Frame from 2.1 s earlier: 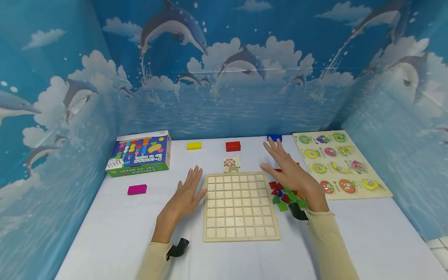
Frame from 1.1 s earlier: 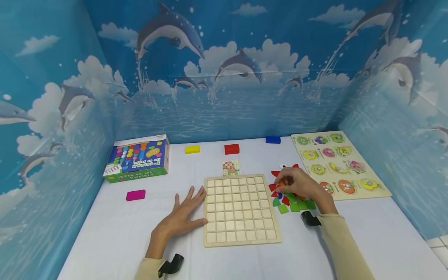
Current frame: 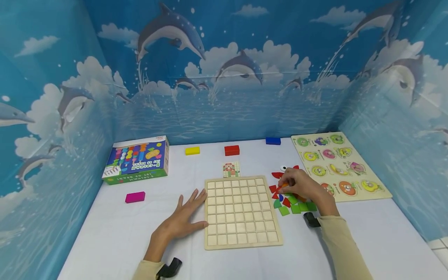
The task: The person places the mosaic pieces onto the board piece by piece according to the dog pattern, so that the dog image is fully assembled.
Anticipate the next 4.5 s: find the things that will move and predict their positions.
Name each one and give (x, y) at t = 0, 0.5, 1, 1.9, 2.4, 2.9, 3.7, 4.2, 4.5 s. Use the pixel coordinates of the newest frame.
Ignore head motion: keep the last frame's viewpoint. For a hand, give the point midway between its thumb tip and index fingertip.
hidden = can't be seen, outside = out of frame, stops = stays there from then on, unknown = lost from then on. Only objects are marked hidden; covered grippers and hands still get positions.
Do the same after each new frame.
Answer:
red quarter-circle tile: (279, 190) (278, 190) (255, 184) (221, 185) stops
right hand: (285, 189) (285, 190) (263, 181) (229, 181) (225, 181) (226, 183) (263, 167) (284, 173) (289, 180)

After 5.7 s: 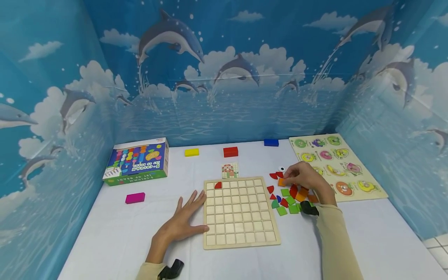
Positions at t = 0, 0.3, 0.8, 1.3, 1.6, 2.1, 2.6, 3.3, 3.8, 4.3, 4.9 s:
orange square tile: (281, 182) (277, 180) (254, 181) (232, 181) (227, 183) stops
right hand: (289, 180) (285, 177) (263, 176) (240, 177) (235, 178) (233, 181) (233, 181) (268, 169) (281, 174) stops

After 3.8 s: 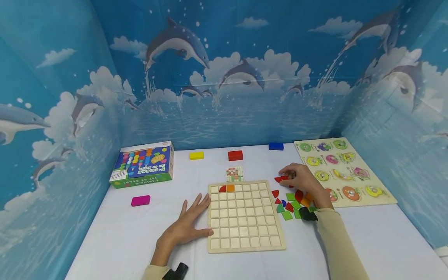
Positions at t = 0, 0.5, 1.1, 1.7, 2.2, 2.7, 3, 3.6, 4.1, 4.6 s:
red quarter-circle tile: (278, 180) (278, 179) (279, 179) (264, 182) (248, 187) (240, 188) stops
right hand: (286, 178) (285, 180) (285, 181) (272, 186) (255, 186) (248, 187) stops

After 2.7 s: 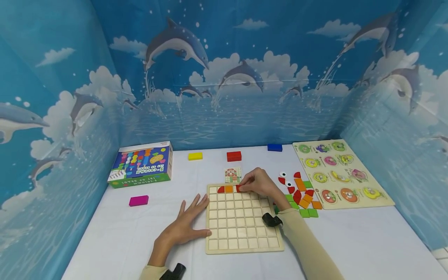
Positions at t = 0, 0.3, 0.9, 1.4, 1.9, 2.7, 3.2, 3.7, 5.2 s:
right hand: (247, 188) (244, 188) (245, 188) (243, 191) (244, 189) (245, 190) (246, 186) (269, 174) (288, 182)

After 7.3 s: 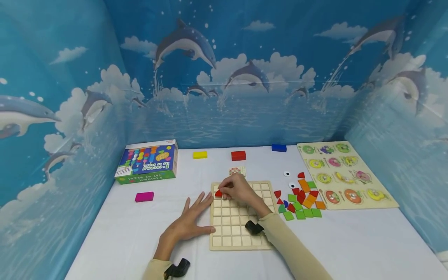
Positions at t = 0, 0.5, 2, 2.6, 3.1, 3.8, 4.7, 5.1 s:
white eye tile: (287, 173) (287, 173) (287, 173) (288, 175) (287, 175) (281, 175) (235, 192) (227, 194)
right hand: (226, 190) (225, 193) (287, 171) (294, 175) (294, 175) (290, 172) (242, 190) (235, 191)

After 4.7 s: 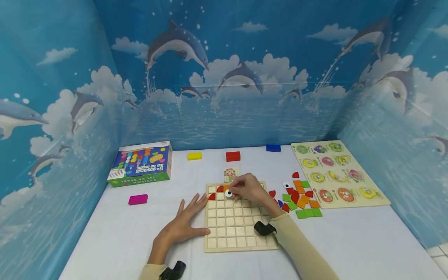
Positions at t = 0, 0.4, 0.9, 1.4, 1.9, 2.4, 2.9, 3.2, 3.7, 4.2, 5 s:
white eye tile: (229, 193) (221, 195) stops
small red triangle tile: (274, 202) (274, 202) (274, 202) (274, 202) (274, 202) (274, 202) (274, 202) (274, 202) (272, 201) (240, 198) (228, 197)
right hand: (237, 191) (229, 192) (227, 193) (228, 193) (237, 193) (286, 185) (285, 200) (279, 202) (277, 200) (248, 197) (234, 195)

